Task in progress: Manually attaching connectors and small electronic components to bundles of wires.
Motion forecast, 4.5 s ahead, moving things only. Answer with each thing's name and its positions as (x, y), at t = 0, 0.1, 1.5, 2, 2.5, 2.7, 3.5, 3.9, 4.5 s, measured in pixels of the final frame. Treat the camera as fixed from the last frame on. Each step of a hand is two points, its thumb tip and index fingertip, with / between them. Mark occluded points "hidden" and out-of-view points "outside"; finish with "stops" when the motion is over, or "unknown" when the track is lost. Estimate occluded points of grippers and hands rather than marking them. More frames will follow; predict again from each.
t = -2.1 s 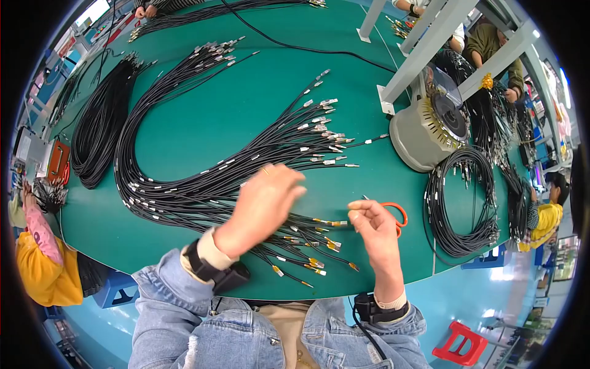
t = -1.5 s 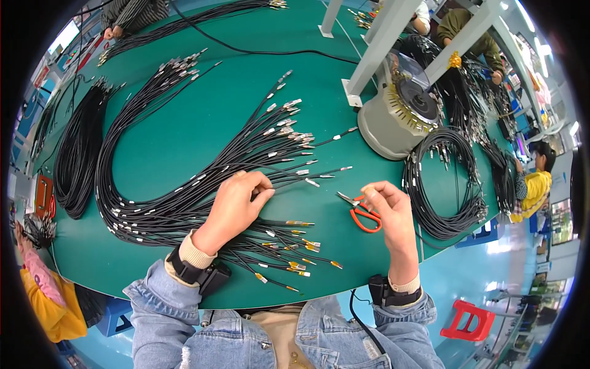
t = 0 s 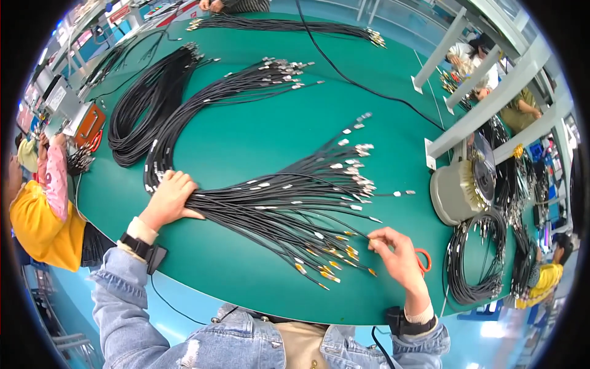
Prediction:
bundle of black cables with metal connectors: (189, 200) (179, 205) (201, 207) stops
black cable with metal connector: hidden hidden (338, 244) (345, 241) (354, 242) stops
piece of yellow tape: hidden hidden (489, 205) (469, 219) (363, 241) stops
left hand: (202, 221)/(192, 189) (194, 223)/(182, 192) (348, 249)/(344, 245) (353, 242)/(349, 239) (357, 244)/(353, 243) (357, 245)/(353, 244) (355, 245)/(352, 245) (356, 245)/(353, 245) (354, 242)/(364, 233)
right hand: (375, 242)/(372, 238) (368, 238)/(364, 234) (490, 202)/(486, 204) (464, 223)/(462, 224) (365, 248)/(363, 248) stops

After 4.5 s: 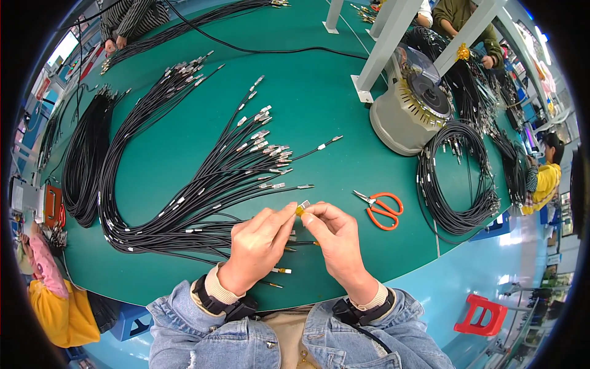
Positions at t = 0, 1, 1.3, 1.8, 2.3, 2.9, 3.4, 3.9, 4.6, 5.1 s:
black cable with metal connector: (292, 215) (286, 217) (288, 216) (284, 226) (294, 240) (307, 238) (299, 261) stops
black cable with metal connector: hidden hidden hidden hidden (290, 189) (290, 189) (293, 196) (299, 204) (305, 214) (302, 210)
piece of yellow tape: (300, 210) (295, 213) (297, 212) (291, 224) (302, 237) (320, 238) (312, 266) stops
piece of yellow tape: hidden hidden hidden hidden hidden hidden (444, 120) (400, 158) (333, 204) (332, 201)
left hand: (290, 217)/(292, 204) (287, 216)/(286, 218) (287, 218)/(287, 221) (281, 219)/(288, 240) (295, 234)/(297, 251) (289, 218)/(290, 206) (276, 201)/(274, 195) (297, 209)/(295, 202) (303, 217)/(307, 206) (294, 212)/(293, 204)

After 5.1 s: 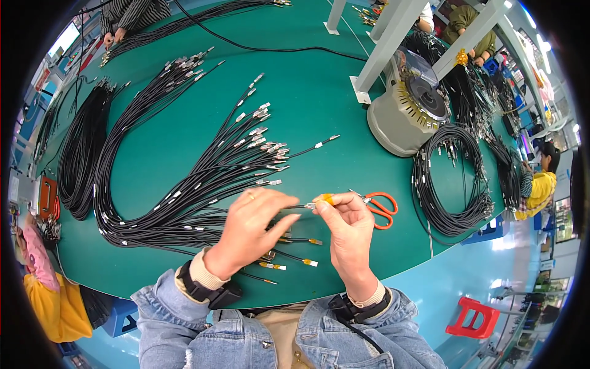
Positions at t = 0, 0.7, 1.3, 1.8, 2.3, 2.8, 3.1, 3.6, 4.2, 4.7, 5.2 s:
black cable with metal connector: (297, 207) (298, 209) (298, 212) (297, 210) (290, 209) (290, 211) (290, 216) (287, 226) (300, 229) stops
black cable with metal connector: hidden hidden hidden hidden hidden hidden hidden (259, 185) (263, 185) (264, 189) (268, 198)
piece of yellow tape: (327, 198) (307, 208) (307, 209) (304, 206) (299, 207) (300, 209) (299, 214) (296, 224) (311, 231) stops
left hand: (289, 208)/(288, 201) (297, 215)/(292, 211) (293, 216)/(290, 217) (289, 213)/(298, 197) (292, 210)/(289, 204) (290, 212)/(287, 214) (290, 214)/(289, 221) (285, 220)/(288, 241) (261, 194)/(260, 189) (261, 194)/(257, 190) (269, 203)/(267, 199)
right hand: (321, 206)/(327, 202) (307, 213)/(309, 212) (307, 213)/(308, 214) (304, 219)/(304, 214) (304, 216)/(304, 217) (303, 216)/(302, 215) (301, 215)/(301, 213) (303, 227)/(299, 222) (349, 203)/(344, 198) (447, 126)/(442, 127) (438, 127)/(435, 130)

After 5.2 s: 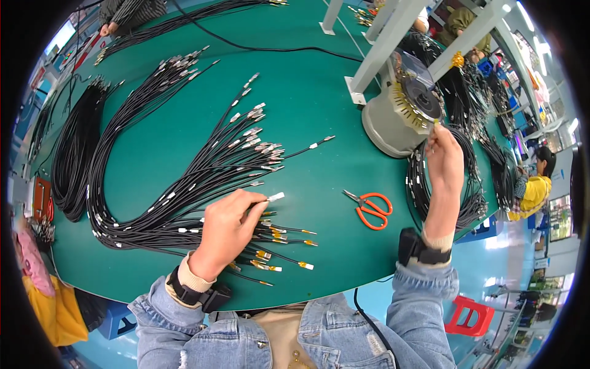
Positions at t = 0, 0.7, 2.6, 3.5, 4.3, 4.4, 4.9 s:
black cable with metal connector: (263, 200) (261, 212) (263, 212) (258, 210) (257, 215) stops
piece of yellow tape: (436, 123) (273, 210) (274, 209) (268, 207) (269, 212) stops
left hand: (263, 204)/(261, 200) (264, 216)/(263, 209) (262, 215)/(265, 208) (257, 215)/(258, 206) (259, 216)/(254, 216) stops
right hand: (432, 128)/(429, 131) (274, 219)/(276, 221) (273, 215)/(274, 219) (273, 219)/(270, 216) (270, 220)/(267, 223) stops

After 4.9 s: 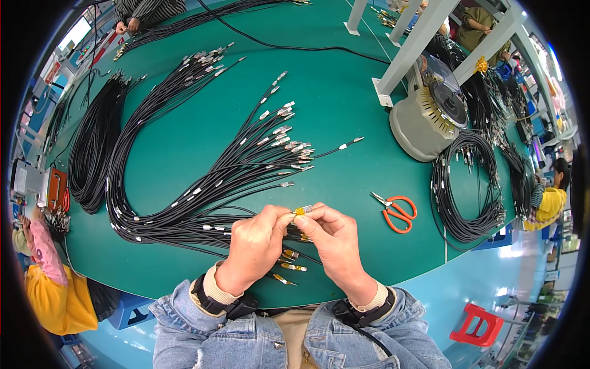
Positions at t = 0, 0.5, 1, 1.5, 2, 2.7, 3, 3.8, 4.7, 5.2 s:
black cable with metal connector: (289, 214) (286, 216) (280, 227) (296, 228) hidden hidden hidden hidden hidden hidden
black cable with metal connector: hidden hidden (273, 187) (273, 187) (275, 192) (280, 205) (279, 214) stops
piece of yellow tape: (300, 211) (296, 214) (289, 225) (305, 227) hidden hidden hidden hidden hidden hidden
piece of yellow tape: hidden hidden hidden hidden hidden (444, 135) (304, 215) (289, 213) (287, 215) (284, 211)
left hand: (288, 213)/(285, 215) (286, 219)/(285, 226) (280, 221)/(281, 240) (301, 233)/(298, 225) (267, 197)/(265, 189) (275, 210)/(275, 204) (279, 216)/(279, 210) (278, 218)/(278, 213) (275, 218)/(280, 206) (275, 217)/(274, 210)
right hand: (299, 221)/(296, 221) (297, 221)/(297, 220) (295, 231)/(293, 223) (310, 227)/(306, 223) (452, 146)/(447, 143) (445, 138)/(443, 140) (310, 218)/(311, 220) (291, 219)/(289, 222) (294, 224)/(288, 220) (289, 220)/(287, 222)

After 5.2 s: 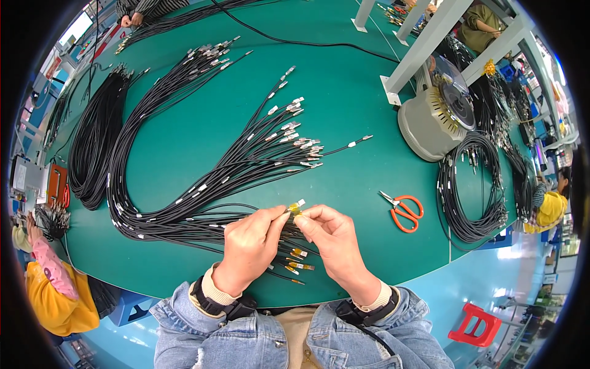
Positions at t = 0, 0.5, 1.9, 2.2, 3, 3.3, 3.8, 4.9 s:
black cable with metal connector: (286, 212) (285, 215) (281, 227) (291, 223) hidden hidden hidden hidden
black cable with metal connector: hidden hidden hidden hidden hidden (294, 174) (304, 190) (308, 214)
piece of yellow tape: (294, 208) (295, 213) (291, 223) (299, 220) hidden hidden hidden hidden
piece of yellow tape: hidden hidden hidden hidden hidden (451, 123) (423, 159) (317, 211)
left hand: (284, 214)/(283, 208) (284, 216)/(282, 216) (283, 226)/(286, 239) (296, 224)/(299, 212) (288, 214)/(283, 206) (274, 187)/(272, 180) (297, 196)/(292, 189) (304, 215)/(304, 214)
right hand: (298, 219)/(296, 220) (299, 219)/(294, 219) (303, 230)/(296, 220) (309, 228)/(303, 223) (450, 150)/(443, 147) (457, 123)/(452, 125) (425, 164)/(422, 168) (317, 219)/(316, 221)

